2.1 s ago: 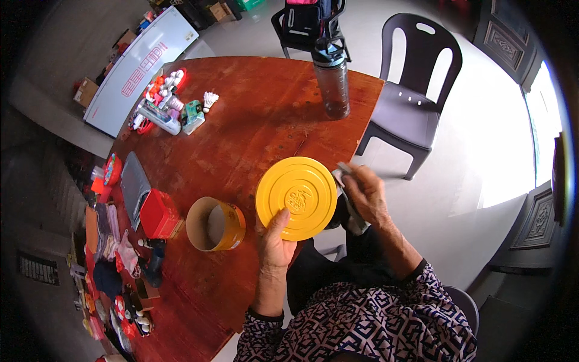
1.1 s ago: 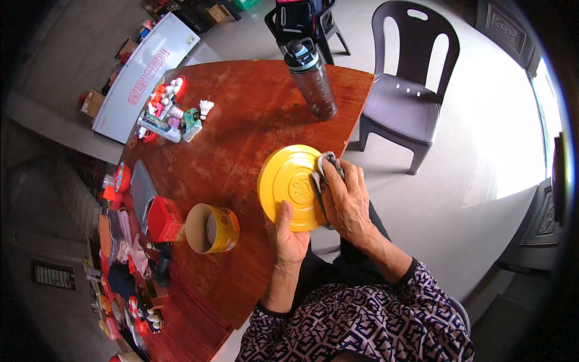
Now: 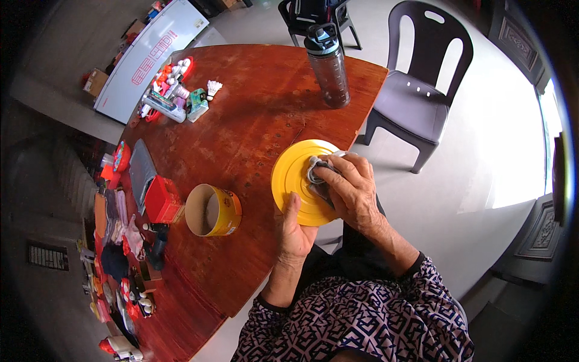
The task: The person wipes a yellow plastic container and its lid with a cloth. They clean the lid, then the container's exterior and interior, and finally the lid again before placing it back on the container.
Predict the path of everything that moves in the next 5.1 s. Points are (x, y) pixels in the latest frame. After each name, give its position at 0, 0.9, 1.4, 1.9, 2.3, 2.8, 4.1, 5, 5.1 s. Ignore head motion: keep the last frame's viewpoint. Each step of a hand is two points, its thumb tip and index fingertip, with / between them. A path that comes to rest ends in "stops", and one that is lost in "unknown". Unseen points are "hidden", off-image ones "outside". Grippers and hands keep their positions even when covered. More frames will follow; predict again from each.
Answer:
yellow plastic lid: (307, 183) (310, 183) (289, 167) (296, 169) (303, 173) (303, 179) (300, 195) stops
gray cloth with teal trim: (318, 176) (342, 182) (318, 254) (317, 190) (347, 198) (332, 211) (287, 178) (324, 187) (323, 186)
left hand: (289, 193)/(299, 173) (290, 191)/(296, 172) (263, 182)/(276, 162) (267, 186)/(288, 166) (272, 187)/(292, 168) (302, 194)/(292, 174) (282, 208)/(293, 183) (280, 206)/(293, 185) (278, 206)/(293, 184)
right hand: (323, 190)/(318, 174) (339, 160)/(337, 149) (316, 225)/(309, 216) (323, 210)/(313, 189) (349, 184)/(345, 174) (318, 217)/(320, 203) (292, 192)/(285, 165) (329, 194)/(327, 174) (329, 195)/(328, 175)

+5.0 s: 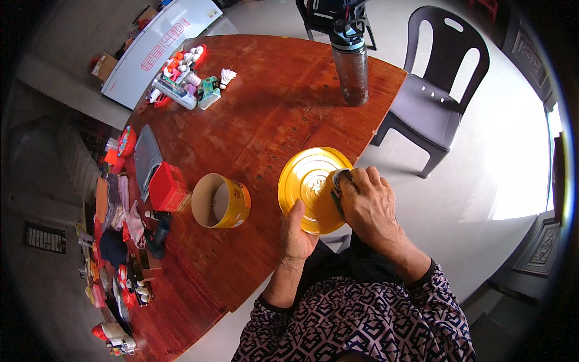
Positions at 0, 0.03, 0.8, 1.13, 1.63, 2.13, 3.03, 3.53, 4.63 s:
yellow plastic lid: (315, 189) (315, 189) (324, 182) (316, 190) (312, 186) (308, 180) (312, 181) (317, 188) (304, 179)
gray cloth with teal trim: (339, 184) (339, 182) (307, 212) (309, 166) (331, 225) (320, 172) (326, 163) (325, 159) (333, 198)
left hand: (294, 201)/(307, 180) (292, 200)/(307, 179) (271, 192)/(312, 176) (273, 190)/(304, 170) (280, 188)/(302, 172) (279, 191)/(293, 173) (308, 191)/(303, 177) (320, 199)/(318, 188) (298, 191)/(290, 178)
right hand: (344, 192)/(344, 171) (344, 192)/(344, 172) (321, 225)/(309, 211) (319, 185)/(313, 161) (339, 231)/(328, 225) (329, 193)/(322, 168) (334, 182)/(328, 159) (332, 179)/(328, 155) (340, 208)/(335, 193)

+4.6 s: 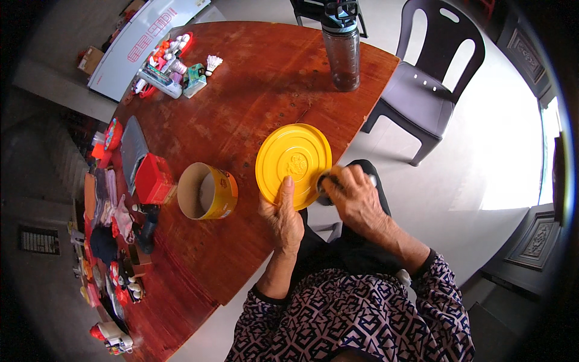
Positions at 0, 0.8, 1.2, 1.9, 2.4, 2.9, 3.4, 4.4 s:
yellow plastic lid: (294, 167) (300, 158) (303, 170) (310, 176) (317, 172) (311, 174) (313, 186) (294, 170)
gray cloth with teal trim: (325, 186) (356, 184) (345, 165) (300, 155) (290, 170) (296, 179) (330, 146) (327, 202)
left hand: (288, 179)/(279, 166) (304, 185)/(299, 168) (280, 181)/(280, 166) (275, 182)/(287, 166) (269, 182)/(286, 168) (301, 188)/(292, 172) (300, 192)/(298, 179) (277, 185)/(270, 170)
right hand: (332, 196)/(326, 181) (320, 208)/(314, 193) (340, 182)/(337, 167) (305, 175)/(299, 149) (300, 194)/(288, 169) (312, 197)/(296, 177) (336, 158)/(328, 138) (325, 166)/(319, 169)

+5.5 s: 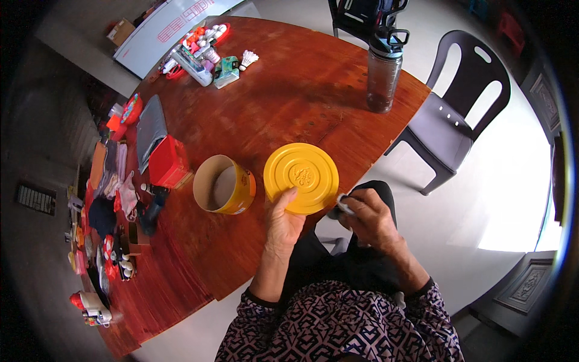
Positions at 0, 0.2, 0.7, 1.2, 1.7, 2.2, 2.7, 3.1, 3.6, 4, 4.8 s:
yellow plastic lid: (301, 178) (314, 186) (324, 189) (320, 194) (319, 200) (319, 197) (321, 193) (318, 199) (309, 189) (306, 186) (323, 187)
gray cloth with teal trim: (343, 206) (359, 190) (316, 207) (306, 191) (330, 175) (316, 177) (299, 213) (321, 170) (329, 161) (334, 179) (301, 206)
left hand: (294, 189)/(291, 171) (308, 199)/(302, 175) (299, 193)/(311, 181) (274, 195)/(304, 180) (291, 200)/(309, 183) (287, 191)/(307, 174) (271, 197)/(304, 186) (280, 198)/(304, 182) (297, 198)/(288, 176) (289, 195)/(287, 176) (272, 199)/(303, 187)
right hand: (347, 215)/(346, 201) (384, 151)/(393, 133) (323, 227)/(311, 206) (311, 210)/(301, 189) (331, 139)/(333, 124) (327, 169)/(330, 155) (306, 227)/(297, 214) (324, 182)/(320, 167) (331, 166)/(330, 150) (340, 190)/(336, 174) (308, 215)/(298, 205)

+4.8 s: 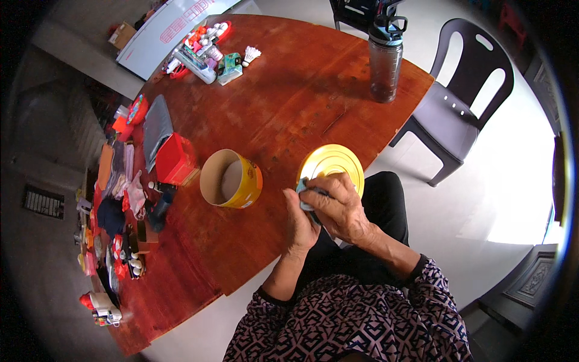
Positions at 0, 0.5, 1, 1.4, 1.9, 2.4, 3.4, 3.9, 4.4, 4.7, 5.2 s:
yellow plastic lid: (331, 177) (325, 168) (323, 178) (310, 186) (299, 169) (317, 169) (298, 176) (287, 185) stops
gray cloth with teal trim: (308, 196) (303, 195) (345, 156) (311, 152) (336, 191) (296, 175) (302, 197) (291, 177) (309, 198) (287, 179) (297, 210)
left hand: (280, 190)/(310, 178) (324, 205)/(319, 191) (322, 201)/(322, 190) (317, 202)/(307, 180) (290, 184)/(278, 166) (271, 186)/(299, 167) (269, 193)/(276, 172) (266, 201)/(267, 177) (258, 201)/(257, 179) (267, 201)/(260, 178) (266, 199)/(261, 180)
right hand: (315, 206)/(305, 195) (317, 209)/(306, 202) (347, 153)/(342, 140) (320, 170)/(310, 151) (337, 199)/(337, 181) (309, 188)/(292, 172) (315, 209)/(298, 196) (303, 193)/(285, 173) (323, 209)/(306, 200) (303, 195)/(282, 178) (308, 224)/(294, 210)

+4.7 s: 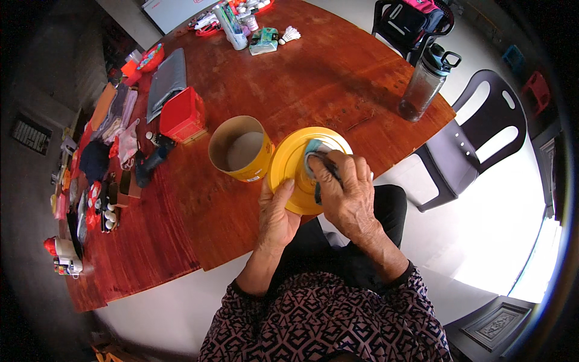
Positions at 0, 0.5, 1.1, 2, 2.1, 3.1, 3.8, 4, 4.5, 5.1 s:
yellow plastic lid: (308, 170) (308, 168) (316, 173) (317, 177) (316, 177) (312, 171) (320, 171) (304, 168) (333, 166) (313, 184)
gray cloth with teal trim: (317, 162) (315, 195) (351, 165) (328, 155) (321, 157) (345, 172) (309, 188) (318, 218) (369, 184) (344, 205)
left hand: (288, 179)/(285, 154) (286, 177)/(282, 157) (299, 181)/(299, 154) (312, 201)/(299, 162) (311, 202)/(298, 162) (297, 186)/(285, 157) (285, 180)/(294, 161) (283, 177)/(280, 157) (311, 174)/(306, 161) (268, 176)/(308, 158)
right hand: (326, 182)/(314, 159) (321, 213)/(313, 195) (354, 167)/(364, 142) (334, 173)/(330, 150) (327, 177)/(323, 152) (349, 184)/(347, 164) (314, 202)/(306, 183) (332, 218)/(324, 204) (355, 187)/(360, 171) (339, 205)/(346, 184)

